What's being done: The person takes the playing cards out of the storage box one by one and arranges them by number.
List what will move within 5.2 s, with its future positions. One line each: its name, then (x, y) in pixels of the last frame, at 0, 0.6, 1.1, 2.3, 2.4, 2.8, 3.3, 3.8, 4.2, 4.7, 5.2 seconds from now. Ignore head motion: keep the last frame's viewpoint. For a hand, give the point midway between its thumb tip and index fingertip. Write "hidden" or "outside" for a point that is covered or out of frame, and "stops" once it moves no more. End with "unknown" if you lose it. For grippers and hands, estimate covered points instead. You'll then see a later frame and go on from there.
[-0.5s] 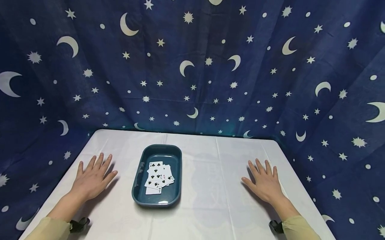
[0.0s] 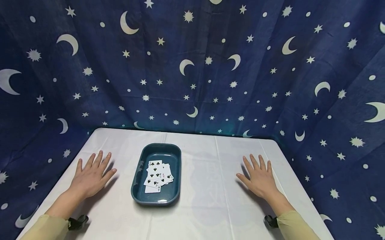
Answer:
five of clubs playing card: (155, 169) (155, 169) (155, 169) (155, 169) (155, 169) (155, 170) (155, 168) (171, 156) (199, 146) (212, 155) (213, 160)
left hand: (112, 163) (123, 156) (136, 160) (138, 165) stops
right hand: (243, 167) (204, 153) (165, 162) (156, 169) (156, 169) (158, 172) (157, 169) (175, 157) (202, 146) (215, 157) (216, 162)

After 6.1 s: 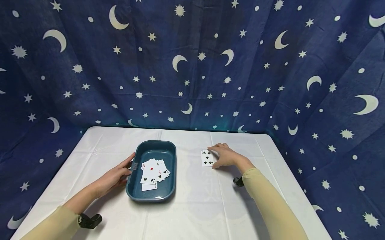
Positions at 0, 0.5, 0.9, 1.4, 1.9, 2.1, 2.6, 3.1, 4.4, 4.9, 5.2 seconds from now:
ace of diamonds playing card: (152, 169) (152, 169) (152, 169) (152, 169) (152, 169) (152, 169) (152, 169) (151, 168) (169, 154) (196, 156) (206, 162)
right hand: (211, 158) (208, 149) (192, 149) (160, 160) (154, 166) (153, 168) (153, 170) (153, 170) (173, 154) (199, 158) (209, 164)

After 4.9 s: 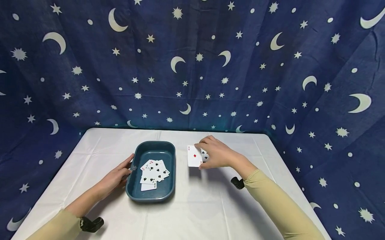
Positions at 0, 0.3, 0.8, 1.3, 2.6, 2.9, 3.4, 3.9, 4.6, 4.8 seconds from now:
ace of diamonds playing card: (195, 155) (204, 162) (210, 171) (210, 177) stops
right hand: (198, 157) (208, 163) (213, 173) (213, 178) (213, 180) (213, 180) (208, 165) (179, 158) (158, 167) (158, 169)

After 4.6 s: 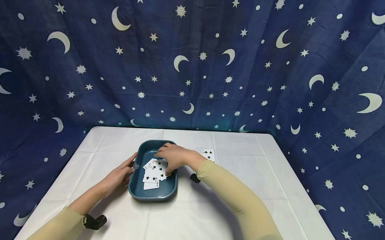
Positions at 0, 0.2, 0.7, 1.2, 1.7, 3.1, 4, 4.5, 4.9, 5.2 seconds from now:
five of spades playing card: (161, 169) (161, 169) (160, 168) (160, 169) (159, 168) (216, 151) (230, 158) stops
right hand: (160, 166) (161, 169) (161, 170) (160, 170) (160, 167) (220, 151) (233, 158) (233, 159) (233, 158) (230, 154)

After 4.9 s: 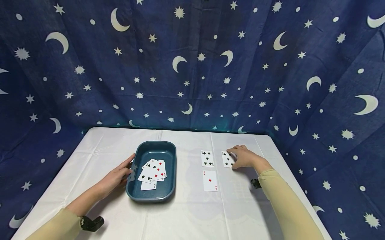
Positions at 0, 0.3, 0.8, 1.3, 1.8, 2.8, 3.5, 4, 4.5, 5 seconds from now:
four of spades playing card: (149, 172) (149, 172) (149, 172) (149, 172) (149, 172) (149, 172) (149, 173) (149, 171) (155, 161) (173, 154)
right hand: (231, 159) (228, 156) (215, 146) (191, 143) (170, 148) (151, 172) (151, 175) (151, 174) (157, 162) (176, 155)

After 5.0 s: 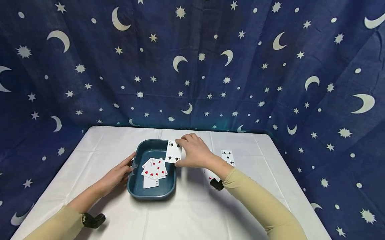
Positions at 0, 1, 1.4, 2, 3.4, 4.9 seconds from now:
four of spades playing card: (174, 152) (211, 176) (214, 193) (214, 208) stops
right hand: (176, 153) (214, 177) (217, 195) (217, 209) (214, 190) (158, 165)

